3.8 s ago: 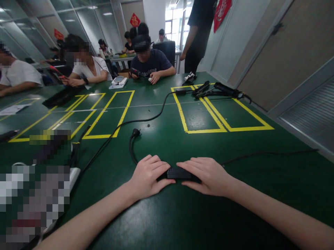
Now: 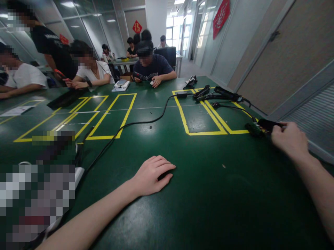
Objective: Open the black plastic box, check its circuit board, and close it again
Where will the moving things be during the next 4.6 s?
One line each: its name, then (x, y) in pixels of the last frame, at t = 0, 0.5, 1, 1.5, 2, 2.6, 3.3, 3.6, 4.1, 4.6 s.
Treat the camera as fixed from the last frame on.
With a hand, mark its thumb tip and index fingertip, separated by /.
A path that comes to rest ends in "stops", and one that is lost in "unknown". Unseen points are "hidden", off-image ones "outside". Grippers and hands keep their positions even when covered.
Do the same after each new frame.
black plastic box base: hidden hidden hidden (183, 187) (185, 195) (189, 191) stops
green circuit board with black power cord: hidden hidden (233, 129) (186, 182) (187, 190) (185, 178) (185, 174) stops
left hand: (172, 174)/(177, 170) (172, 175)/(175, 171) (172, 174)/(175, 172) (174, 180)/(178, 165) (179, 193)/(174, 185) (173, 180)/(174, 178) (175, 177)/(175, 173) (176, 173)/(176, 176) (179, 178)/(178, 180) (179, 175)/(177, 181)

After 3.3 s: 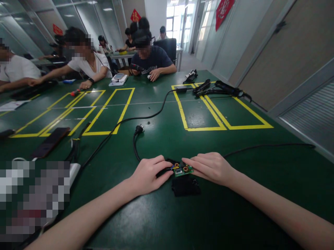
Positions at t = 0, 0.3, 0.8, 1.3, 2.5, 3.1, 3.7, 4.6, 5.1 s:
black plastic box base: (186, 187) (186, 187) (186, 187) (186, 187) (186, 187) (186, 187) (176, 179) (176, 171) (176, 171)
green circuit board with black power cord: (182, 169) (183, 168) (182, 168) (183, 168) (181, 176) (178, 165) (176, 162) (174, 175) (174, 168)
left hand: (172, 172)/(173, 169) (173, 169)/(173, 172) (176, 174)/(176, 175) (177, 171)/(174, 177) (170, 175)/(169, 174) (166, 165)/(166, 163) (164, 161)/(165, 160) (160, 168)/(159, 173) (162, 169)/(162, 170)
right hand: (189, 169)/(181, 162) (188, 170)/(182, 161) (184, 170)/(182, 169) (186, 173)/(182, 169) (192, 171)/(181, 170) (193, 202)/(175, 159) (184, 183)/(183, 175) (191, 168)/(192, 174) (189, 165)/(186, 169)

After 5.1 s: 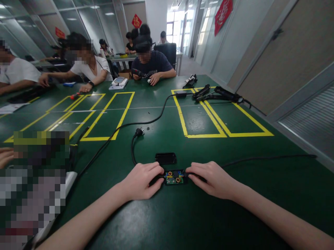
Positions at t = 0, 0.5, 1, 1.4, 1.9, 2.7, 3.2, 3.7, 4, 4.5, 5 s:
black plastic box lid: (166, 158) (166, 158) (166, 158) (166, 159) (173, 164) (176, 164) (176, 163) (176, 164) (176, 166) (177, 175) (177, 173)
left hand: (161, 178)/(162, 179) (162, 176)/(161, 181) (174, 188)/(165, 186) (175, 187)/(166, 176) (172, 190)/(172, 157) (170, 189)/(172, 155) (169, 188)/(171, 154) (170, 187)/(172, 155) (172, 189)/(173, 164) (175, 188)/(168, 184) (174, 184)/(175, 169)
right hand: (189, 175)/(186, 177) (188, 172)/(187, 178) (190, 169)/(176, 155) (189, 171)/(172, 160) (186, 169)/(182, 169) (187, 168)/(180, 161) (186, 165)/(181, 160) (186, 164)/(181, 161) (185, 167)/(181, 163) (185, 174)/(184, 175) (182, 178)/(176, 169)

